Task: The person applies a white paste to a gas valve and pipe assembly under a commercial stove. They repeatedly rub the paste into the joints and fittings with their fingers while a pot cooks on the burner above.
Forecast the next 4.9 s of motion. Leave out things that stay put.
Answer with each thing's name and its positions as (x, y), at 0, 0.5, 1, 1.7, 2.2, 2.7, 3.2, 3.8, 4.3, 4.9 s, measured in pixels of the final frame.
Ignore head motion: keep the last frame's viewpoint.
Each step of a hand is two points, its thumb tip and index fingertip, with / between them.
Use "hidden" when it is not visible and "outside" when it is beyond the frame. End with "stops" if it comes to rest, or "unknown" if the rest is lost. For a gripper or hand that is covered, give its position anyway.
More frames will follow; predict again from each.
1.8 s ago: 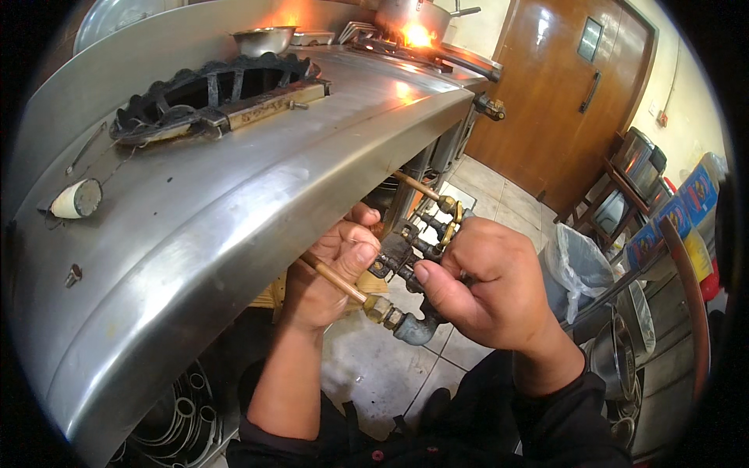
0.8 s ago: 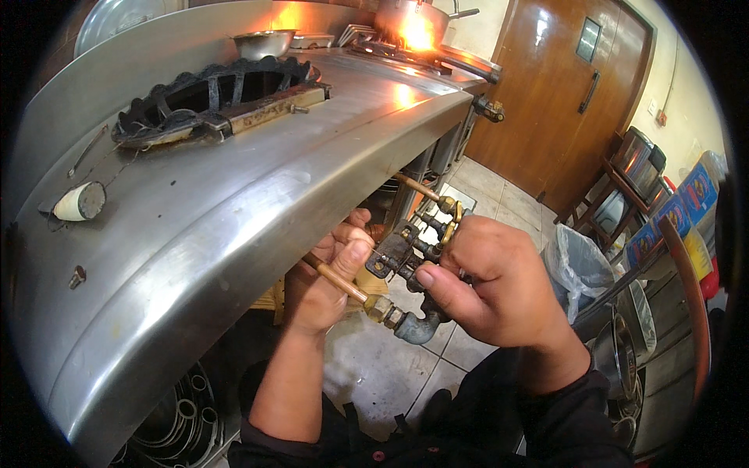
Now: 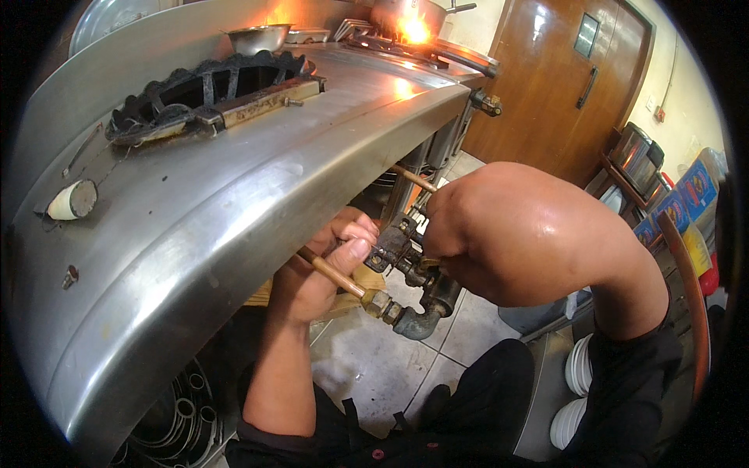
crumpled white tissue wad: hidden hidden hidden (565, 223) (433, 284) (427, 288) (426, 280) (502, 237) (480, 223) hidden
thin copper wire: (355, 238) (364, 241) hidden hidden hidden hidden hidden hidden hidden (378, 209)
brass gas valve lever: (431, 262) hidden hidden (354, 258) (354, 258) (354, 258) (354, 258) (354, 258) (435, 269) hidden
left hand: (365, 246)/(368, 244) (359, 238)/(364, 237) (314, 219)/(320, 207) (355, 261)/(359, 255) (415, 277)/(416, 280) (408, 282)/(411, 282) (368, 273)/(372, 278) (318, 237)/(320, 239) (331, 217)/(322, 215) (386, 221)/(399, 223)
right hand: (468, 260)/(477, 254) (455, 266)/(466, 262) (451, 269)/(463, 266) (557, 257)/(548, 199) (437, 298)/(427, 265) (422, 293)/(413, 281) (420, 282)/(413, 277) (494, 243)/(487, 229) (445, 269)/(447, 244) (429, 274)/(452, 266)

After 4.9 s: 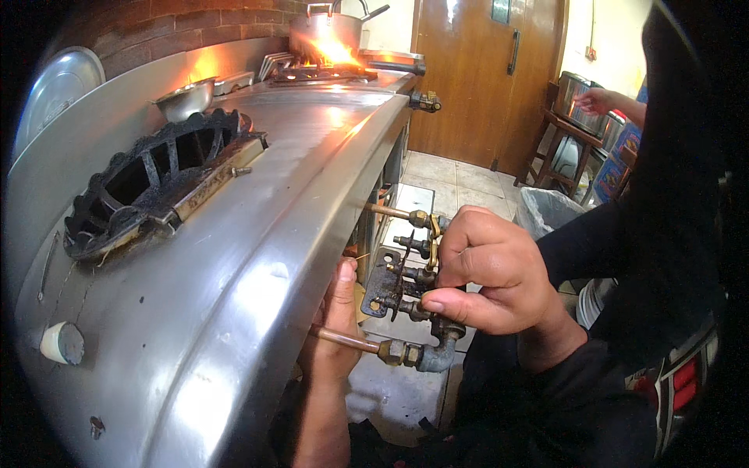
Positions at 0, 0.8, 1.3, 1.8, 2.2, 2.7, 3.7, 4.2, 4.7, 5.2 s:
thin copper wire: (360, 256) (349, 285) (353, 282) (352, 283) (352, 282) (352, 281) (352, 287) (364, 292) stops
left hand: (373, 267)/(384, 261) (253, 295)/(275, 253) (256, 298)/(271, 254) (252, 292)/(272, 257) (259, 292)/(276, 252) (258, 293)/(276, 257) (266, 303)/(280, 254) (360, 299)/(365, 290) (361, 299)/(360, 288) (355, 288)/(356, 284)

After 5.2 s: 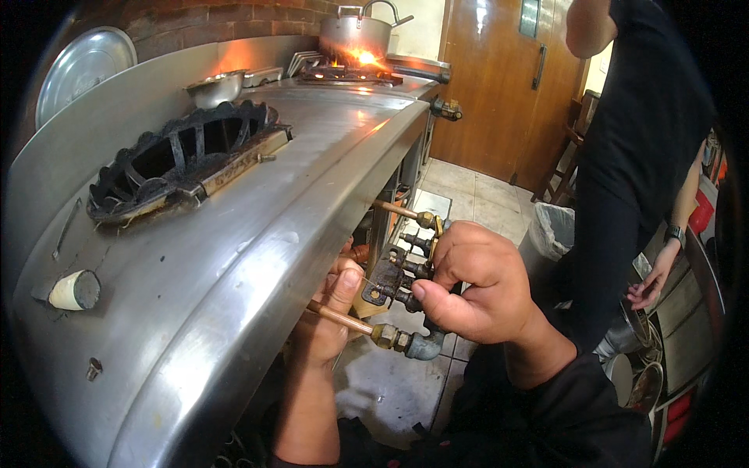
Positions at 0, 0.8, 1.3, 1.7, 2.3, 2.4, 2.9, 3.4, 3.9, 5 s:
crumpled white tissue wad: hidden hidden hidden hidden hidden hidden hidden (500, 244) (435, 287) (449, 283)
thin copper wire: (365, 280) (355, 271) (355, 276) (366, 278) (357, 274) (350, 274) hidden hidden hidden hidden
brass gas valve lever: hidden hidden hidden hidden (433, 285) (427, 288) (364, 302) (301, 313) stops
left hand: (360, 275)/(361, 272) (359, 272)/(360, 268) (366, 279)/(364, 268) (370, 281)/(373, 275) (300, 270)/(304, 255) (266, 274)/(272, 260) (276, 275)/(279, 270) (379, 289)/(379, 280) (423, 283)/(422, 281) (401, 290)/(401, 290)
right hand: (420, 291)/(449, 290) (423, 288)/(451, 290) (421, 289)/(449, 290) (425, 291)/(451, 288) (451, 294)/(459, 280) (449, 296)/(455, 281) (463, 279)/(458, 278) (502, 258)/(490, 230) (436, 295)/(423, 277) (446, 279)/(438, 278)

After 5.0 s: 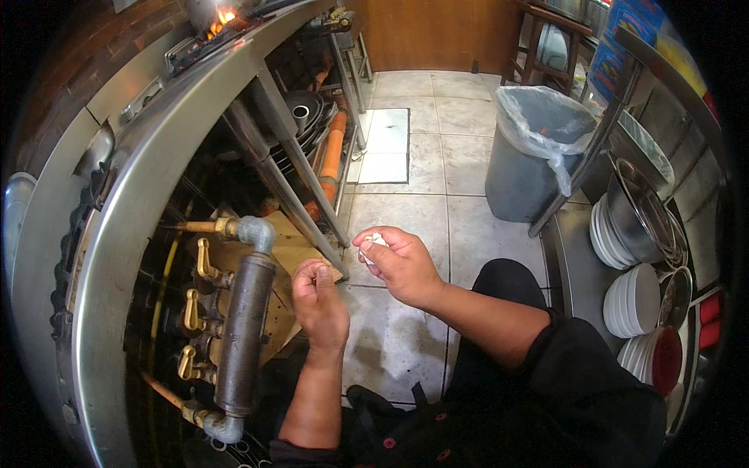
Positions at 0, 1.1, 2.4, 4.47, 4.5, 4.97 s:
crumpled white tissue wad: (372, 247) (374, 260) (256, 366) (159, 366) (186, 404) (239, 395)
left hand: (321, 269)/(325, 267) (302, 291)/(313, 272) (160, 303)/(177, 273) unknown
right hand: (364, 245)/(356, 245) (353, 272)/(357, 272) (235, 356)/(249, 361) (180, 380)/(165, 366) (194, 397)/(175, 383) (252, 398)/(220, 383)

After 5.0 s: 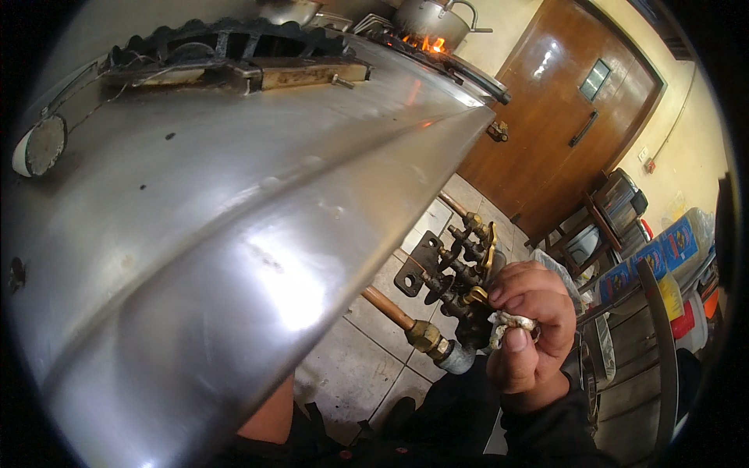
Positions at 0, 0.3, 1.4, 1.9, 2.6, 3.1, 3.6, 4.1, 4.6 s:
brass gas valve lever: (477, 296) (477, 296) (477, 296) hidden hidden (493, 306) (486, 305) hidden hidden
left hand: (297, 236)/(348, 222) (288, 244)/(344, 217) (288, 251)/(340, 214) (328, 227)/(368, 205) (288, 259)/(335, 205) (295, 242)/(339, 213) (374, 260)/(386, 252) (386, 259)/(389, 248) (395, 269)/(398, 245)
right hand: (503, 332)/(510, 310) (499, 331)/(509, 309) (501, 330)/(508, 310) (452, 278)/(465, 268) (471, 303)/(481, 297) (469, 304)/(481, 297) (465, 304)/(477, 298) stops

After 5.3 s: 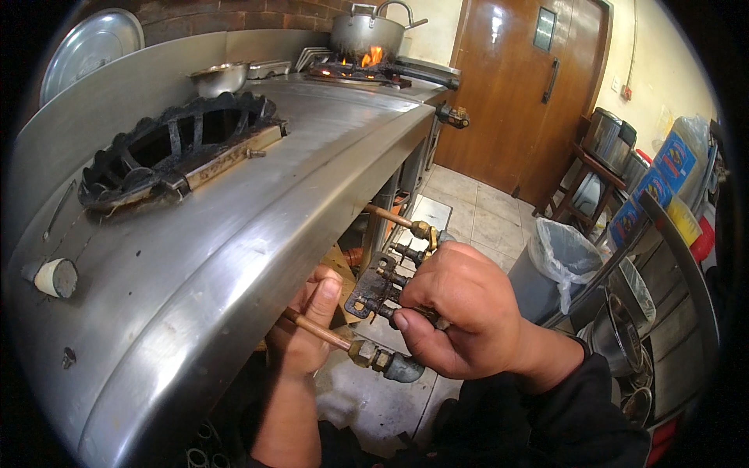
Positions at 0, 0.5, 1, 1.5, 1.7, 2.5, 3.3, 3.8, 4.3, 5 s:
crumpled white tissue wad: hidden hidden hidden hidden (456, 313) hidden hidden hidden hidden (451, 295)
thin copper wire: (339, 295) (338, 294) (337, 291) hidden hidden hidden (317, 330) (313, 329) (310, 317) hidden
brass gas valve lever: hidden hidden hidden (426, 311) (420, 305) (413, 305) (409, 305) (409, 305) (410, 305) (374, 301)
left hand: (344, 290)/(334, 259) (337, 289)/(325, 258) (342, 288)/(339, 267) (332, 289)/(333, 270) (331, 297)/(337, 280) (231, 282)/(286, 228) (251, 295)/(310, 252) (246, 296)/(310, 255) (251, 275)/(300, 247) (362, 298)/(371, 274)
right hand: (407, 316)/(411, 303) (406, 315)/(412, 307) (406, 316)/(413, 307) (408, 316)/(412, 303) (415, 319)/(417, 297) (449, 312)/(448, 294) (432, 307)/(442, 290) (418, 310)/(448, 306) (444, 309)/(424, 302) (444, 309)/(447, 280)

